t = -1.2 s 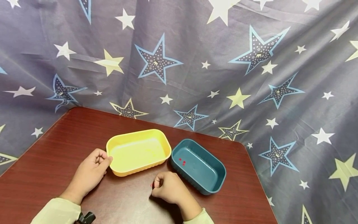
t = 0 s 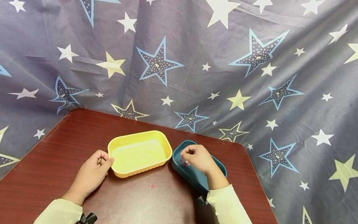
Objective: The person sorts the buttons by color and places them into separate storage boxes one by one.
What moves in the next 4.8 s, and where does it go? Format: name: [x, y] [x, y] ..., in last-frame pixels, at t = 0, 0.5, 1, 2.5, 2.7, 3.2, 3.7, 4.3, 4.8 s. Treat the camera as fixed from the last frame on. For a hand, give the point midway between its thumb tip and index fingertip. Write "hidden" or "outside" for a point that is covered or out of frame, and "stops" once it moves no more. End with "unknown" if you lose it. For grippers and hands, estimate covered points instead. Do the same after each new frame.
small red button: [153, 187] [153, 187] [153, 187] [152, 187] hidden hidden hidden hidden [174, 160]
right hand: [179, 155] [183, 151] [184, 153] [150, 184] [150, 185] [150, 186] [150, 186] [154, 178] [171, 159]

